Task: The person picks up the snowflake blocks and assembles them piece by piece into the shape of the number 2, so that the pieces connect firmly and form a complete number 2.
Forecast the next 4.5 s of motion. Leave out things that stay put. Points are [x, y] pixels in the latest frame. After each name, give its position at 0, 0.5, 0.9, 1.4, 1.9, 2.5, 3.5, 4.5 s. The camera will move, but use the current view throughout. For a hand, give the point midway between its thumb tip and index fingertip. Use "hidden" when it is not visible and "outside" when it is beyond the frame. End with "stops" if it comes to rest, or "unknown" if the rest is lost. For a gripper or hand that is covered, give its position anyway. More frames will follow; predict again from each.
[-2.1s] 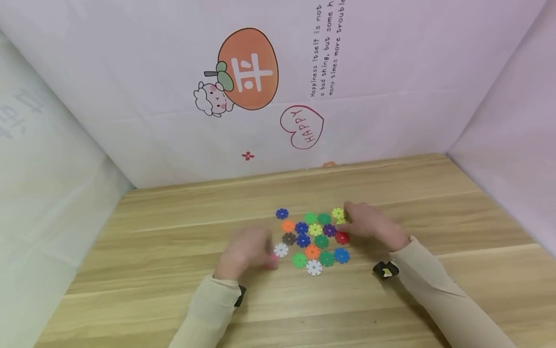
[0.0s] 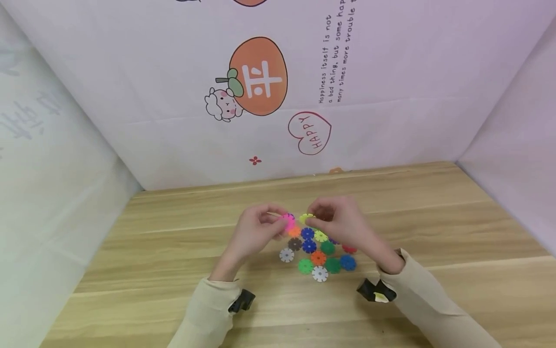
yellow snowflake block: [307, 219] [304, 220] [303, 219] [302, 218] [302, 220] [300, 218] [296, 218] [294, 219]
left hand: [294, 220] [297, 220] [296, 220] [297, 220] [297, 221] [306, 224] [300, 217] [302, 220]
right hand: [312, 221] [309, 224] [308, 224] [307, 223] [307, 224] [308, 222] [339, 234] [352, 246]

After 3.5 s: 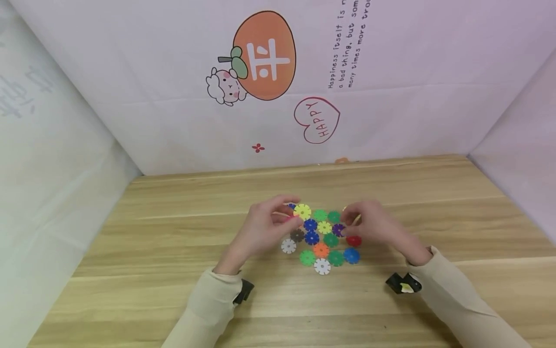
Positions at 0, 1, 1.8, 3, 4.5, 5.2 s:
pink snowflake block: [291, 217] hidden hidden [296, 225] [294, 232] [287, 230]
yellow snowflake block: [302, 212] [300, 213] [299, 219] [308, 226] [305, 231] [300, 227]
red snowflake block: [354, 240] [353, 238] [345, 227] [322, 223] [313, 225] [309, 220]
left hand: [307, 211] [308, 214] [305, 217] [317, 228] [324, 230] [318, 222]
right hand: [346, 229] [359, 241] [349, 226] [325, 230] [326, 225] [345, 239]

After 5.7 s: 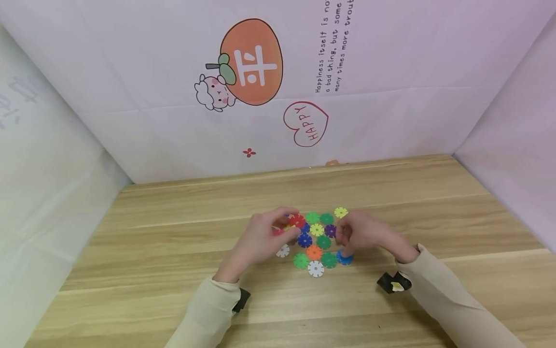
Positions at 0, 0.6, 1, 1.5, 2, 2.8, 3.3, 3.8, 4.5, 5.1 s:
pink snowflake block: [277, 232] [275, 232] [275, 232] [274, 231] [274, 232] [274, 231] [281, 243] [281, 240] [280, 248] [274, 252]
red snowflake block: [297, 221] [295, 221] [295, 221] [295, 221] [295, 223] [293, 224] [295, 222] [296, 221] [289, 219] [284, 224]
light blue snowflake block: [344, 257] [342, 256] [342, 255] [337, 249] [322, 233] [307, 226] [307, 222] [307, 222] [303, 221] hidden
right hand: [346, 250] [348, 257] [348, 257] [344, 245] [328, 233] [311, 229] [310, 226] [313, 225] [309, 224] [312, 221]

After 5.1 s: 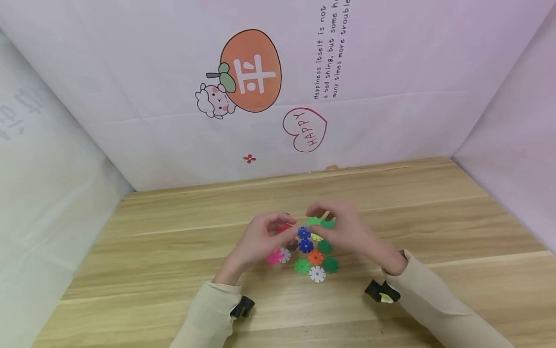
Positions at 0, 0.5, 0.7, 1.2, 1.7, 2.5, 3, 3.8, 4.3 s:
yellow snowflake block: [341, 218] [341, 218] [341, 218] [341, 218] [340, 218] [342, 219] [343, 217] [322, 220] [312, 230]
right hand: [312, 225] [335, 202] [338, 202] [342, 206] [344, 212] [346, 221] [347, 219] [331, 219] [320, 228]

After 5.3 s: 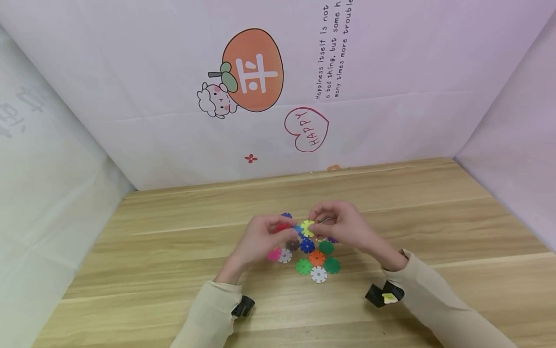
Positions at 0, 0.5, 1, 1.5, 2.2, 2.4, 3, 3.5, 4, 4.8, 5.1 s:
pink snowflake block: [275, 254] [274, 254] [277, 259] [280, 264] [280, 267] [280, 267] [280, 266] [280, 266] stops
red snowflake block: [283, 227] [283, 228] [283, 232] [282, 236] hidden hidden hidden hidden hidden [283, 246] [284, 246]
purple snowflake block: [334, 240] [334, 240] [334, 240] [334, 240] [334, 240] [334, 240] [334, 240] [332, 233] [333, 233] [332, 234] [327, 231]
right hand: [316, 226] [315, 228] [312, 224] [311, 225] [321, 220] [325, 219] [333, 228] [338, 234] [341, 238] [338, 233] [334, 228]

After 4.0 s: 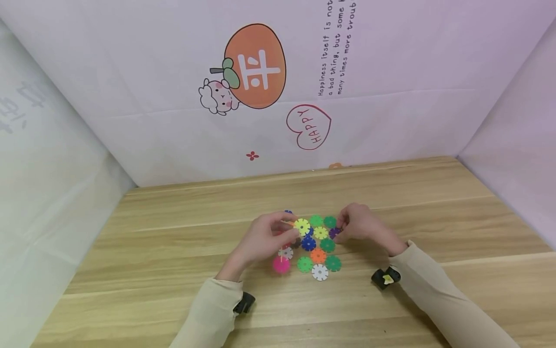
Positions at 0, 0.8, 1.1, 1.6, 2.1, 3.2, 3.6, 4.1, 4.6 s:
pink snowflake block: [281, 265] [283, 266] [284, 267] [285, 267] [286, 267] [286, 268] [287, 268] [293, 272] [295, 275]
yellow snowflake block: [281, 257] [282, 257] [283, 258] [283, 257] [286, 256] [285, 255] [287, 256] [289, 262] [290, 267]
purple snowflake block: [335, 232] [334, 233] [329, 230] [317, 222] [312, 221] [310, 223] [310, 221] [306, 224] [306, 227]
right hand: [343, 236] [340, 231] [336, 227] [323, 223] [318, 224] [315, 226] [313, 223] [312, 225] [308, 229]

